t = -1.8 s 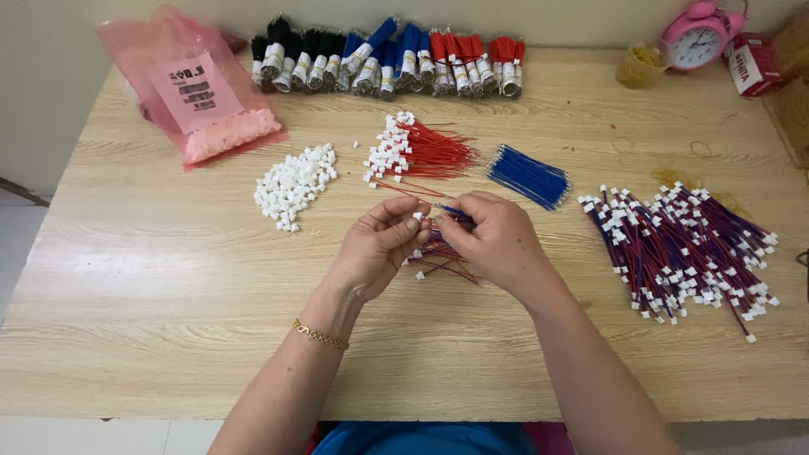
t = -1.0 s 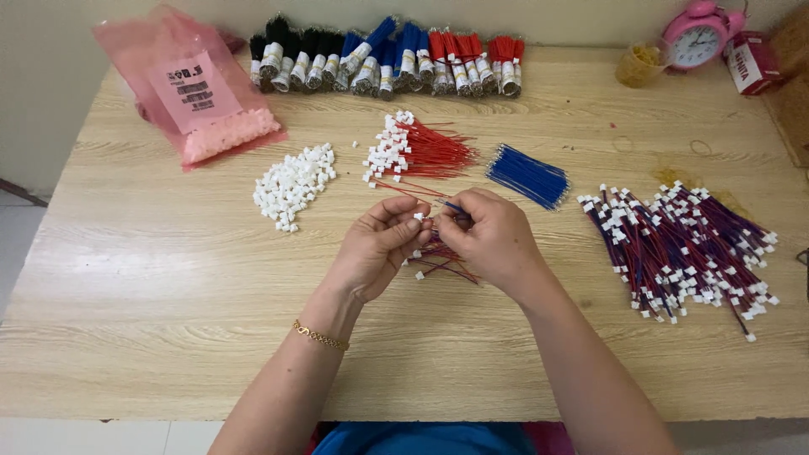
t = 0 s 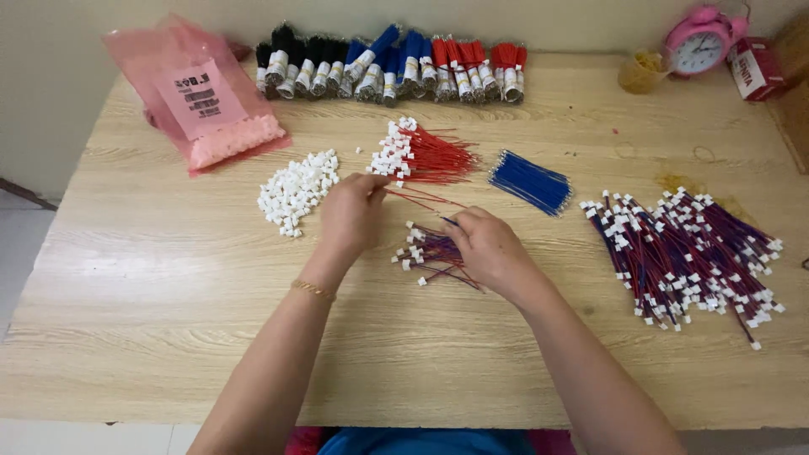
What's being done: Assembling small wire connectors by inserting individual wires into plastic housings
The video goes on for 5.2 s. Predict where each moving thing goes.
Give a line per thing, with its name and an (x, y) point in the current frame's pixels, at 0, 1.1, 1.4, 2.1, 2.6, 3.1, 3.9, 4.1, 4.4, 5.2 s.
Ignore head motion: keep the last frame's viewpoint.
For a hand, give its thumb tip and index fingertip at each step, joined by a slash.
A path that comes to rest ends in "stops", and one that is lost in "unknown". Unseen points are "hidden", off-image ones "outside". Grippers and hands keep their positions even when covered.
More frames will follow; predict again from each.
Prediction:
red wire with white connector: (427, 196) (429, 215) (433, 225) (430, 224) (430, 233) hidden hidden hidden hidden hidden
red wire with white connector: (410, 200) (410, 200) (410, 200) (410, 200) (410, 200) (406, 199) (427, 224) (431, 225) (431, 222) (428, 219)
left hand: (387, 195)/(390, 184) (425, 220)/(424, 207) (429, 220)/(431, 215) (420, 221)/(427, 208) (429, 230)/(434, 216) (366, 193)/(371, 182) (423, 224)/(430, 213) (427, 223)/(432, 218) (424, 223)/(430, 217) (417, 221)/(422, 209)
right hand: (449, 231)/(453, 237) (438, 221)/(444, 219) (438, 226)/(441, 220) (442, 224)/(447, 224) (437, 227)/(443, 229) (445, 219)/(451, 229) (439, 224)/(432, 226) (440, 226)/(437, 224) (441, 226)/(443, 222) (443, 221)/(449, 219)

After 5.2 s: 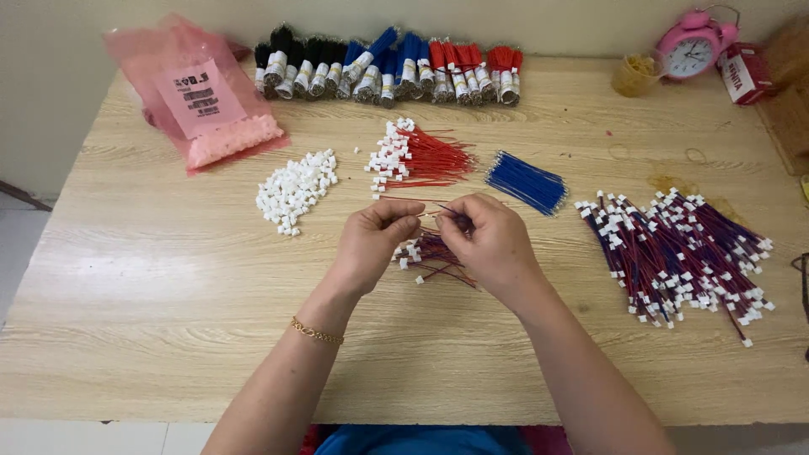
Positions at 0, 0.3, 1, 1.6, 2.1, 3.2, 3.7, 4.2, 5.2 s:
first small bunch of blue wires: (460, 220) (456, 217) (455, 223) (458, 220) (459, 222) (450, 220) (449, 209) (443, 214) (455, 222)
red wire with white connector: (426, 216) (423, 218) (426, 227) (428, 227) (428, 228) (426, 232) hidden hidden hidden
red wire with white connector: (413, 198) (413, 198) (413, 198) (413, 198) (413, 198) (413, 198) (414, 200) (410, 210) (427, 219)
left hand: (415, 219)/(419, 207) (423, 223)/(422, 204) (422, 230)/(421, 207) (422, 230)/(420, 206) (424, 230)/(420, 208) (426, 237)/(423, 216) (383, 205)/(382, 198) (406, 210)/(409, 203) (412, 206)/(424, 209)
right hand: (441, 219)/(447, 217) (440, 218)/(446, 214) (439, 229)/(445, 225) (442, 229)/(447, 226) (441, 228)/(447, 226) (433, 239)/(439, 234) (446, 211)/(442, 215) (432, 217)/(429, 215) (438, 220)/(442, 223)

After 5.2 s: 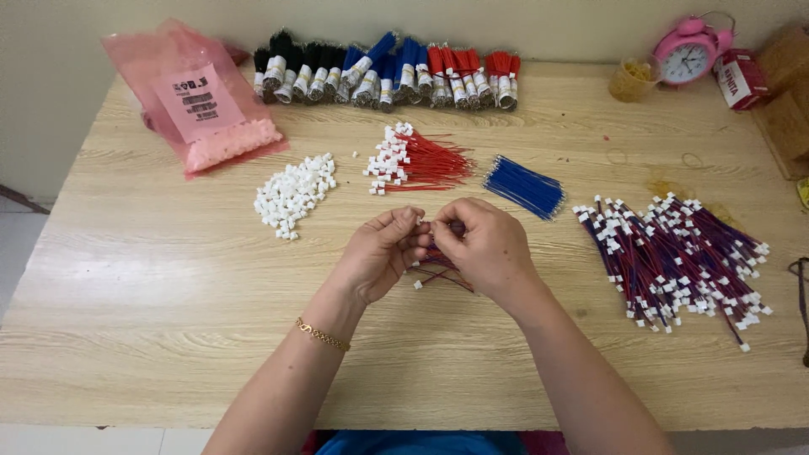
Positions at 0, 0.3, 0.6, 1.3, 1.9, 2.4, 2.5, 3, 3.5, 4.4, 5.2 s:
second small bunch of blue wires: hidden hidden hidden hidden hidden (522, 163) (531, 153) (447, 212) (467, 204) (469, 212) (457, 215)
red wire with white connector: (425, 224) (426, 224) (426, 223) (455, 235) (455, 235) (455, 235) (455, 235) hidden hidden hidden hidden
red wire with white connector: hidden hidden hidden hidden hidden (435, 195) (437, 196) (432, 196) (426, 196) (408, 183) (428, 221)
left hand: (409, 211)/(422, 214) (412, 212)/(423, 216) (415, 214)/(422, 217) (386, 204)/(382, 201) (394, 202)/(389, 191) (395, 211)/(398, 205) (394, 212)/(398, 205) (440, 177)/(459, 168) (394, 215)/(391, 206) (406, 195)/(406, 182) (421, 218)/(427, 215)
right hand: (435, 225)/(440, 228) (436, 228)/(441, 230) (433, 228)/(440, 232) (483, 182)/(487, 224) (511, 187)/(518, 168) (526, 171)/(529, 168) (536, 161)/(539, 158) (458, 231)/(452, 223) (470, 216)/(464, 211) (457, 215)/(454, 218) (437, 223)/(435, 221)

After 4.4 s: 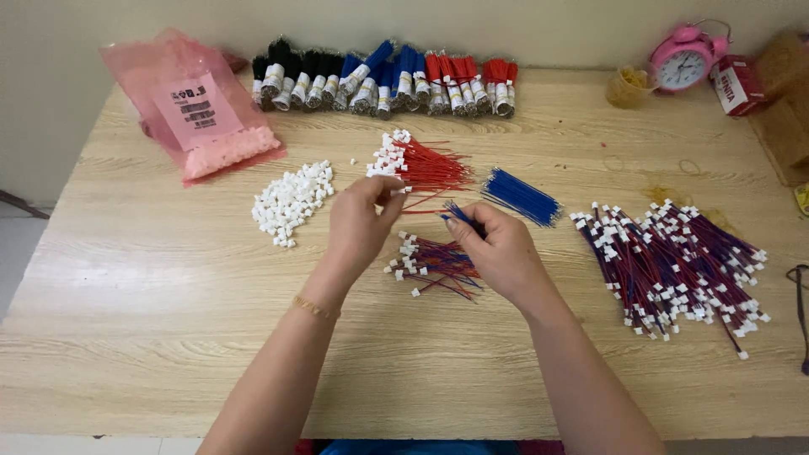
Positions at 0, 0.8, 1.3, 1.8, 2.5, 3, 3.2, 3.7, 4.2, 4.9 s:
second small bunch of blue wires: (465, 220) (453, 223) (453, 225) (452, 222) (443, 231) (453, 212) (467, 202) (460, 212) (460, 219) (460, 225)
red wire with white connector: (404, 191) (424, 230) (422, 229) (422, 232) (422, 240) hidden hidden hidden hidden hidden
red wire with white connector: (425, 212) (425, 212) (425, 212) (425, 212) (425, 212) (425, 212) (424, 210) (419, 209) (394, 194) (432, 238)
left hand: (403, 202)/(403, 190) (417, 226)/(423, 223) (410, 223)/(417, 217) (409, 224)/(418, 217) (423, 233)/(430, 226) (386, 213)/(386, 201) (393, 222)/(396, 213) (393, 212)/(391, 208) (389, 200)/(392, 193) (426, 233)/(430, 226)
right hand: (453, 223)/(450, 226) (433, 231)/(431, 229) (436, 231)/(437, 231) (434, 234)/(439, 235) (428, 237)/(434, 237) (442, 223)/(442, 234) (463, 207)/(457, 210) (451, 212)/(444, 216) (453, 220)/(448, 223) (441, 235)/(441, 229)

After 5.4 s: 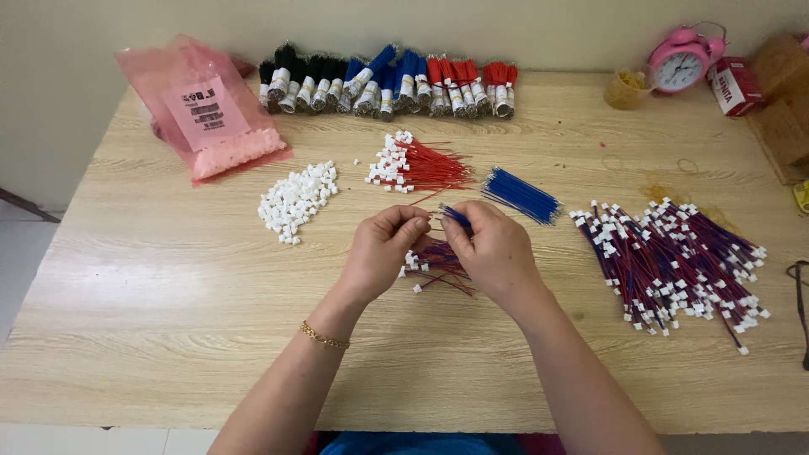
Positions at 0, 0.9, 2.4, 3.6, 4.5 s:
red wire with white connector: (431, 211) (431, 211) (425, 215) (431, 228) (427, 229)
left hand: (422, 220)/(430, 217) (415, 220)/(426, 216) (401, 220)/(398, 214) (424, 224)/(429, 225) (415, 217)/(428, 219)
right hand: (445, 222)/(449, 217) (439, 230)/(447, 229) (446, 224)/(446, 219) (436, 231)/(440, 225) (429, 236)/(433, 233)

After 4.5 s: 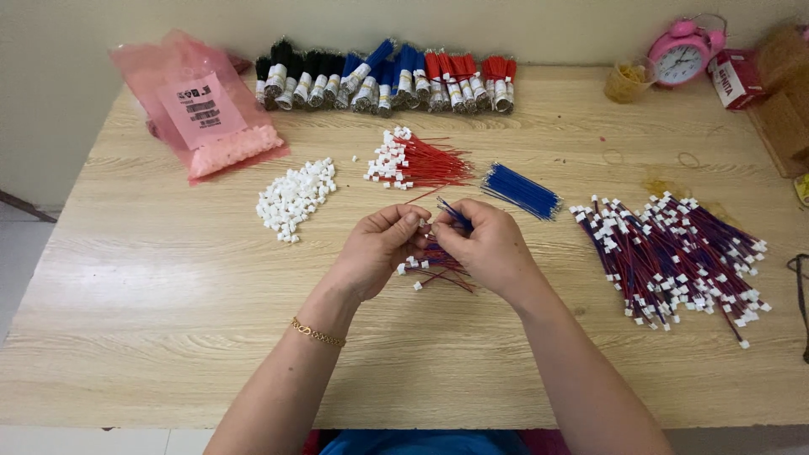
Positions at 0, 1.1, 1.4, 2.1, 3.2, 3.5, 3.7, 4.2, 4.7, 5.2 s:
second small bunch of blue wires: (459, 217) (446, 227) (444, 222) (446, 219) (455, 222) (452, 224) (451, 222) (451, 223) (440, 229) (448, 207)
red wire with white connector: (420, 196) (420, 196) (420, 196) (412, 211) (422, 231) (418, 232) (423, 230) (422, 230) (424, 239) hidden
left hand: (414, 214)/(427, 215) (423, 226)/(428, 223) (383, 213)/(381, 199) (403, 213)/(411, 207) (417, 221)/(423, 218) (414, 220)/(414, 220) (416, 220)/(420, 218) (413, 219)/(421, 218) (417, 227)/(422, 230) (410, 191)/(412, 181)
right hand: (429, 233)/(432, 230) (430, 237)/(434, 235) (440, 229)/(446, 234) (434, 223)/(434, 223) (435, 227)/(437, 226) (433, 228)/(437, 227) (433, 229)/(438, 227) (433, 230)/(437, 229) (427, 235)/(434, 234) (440, 213)/(442, 221)

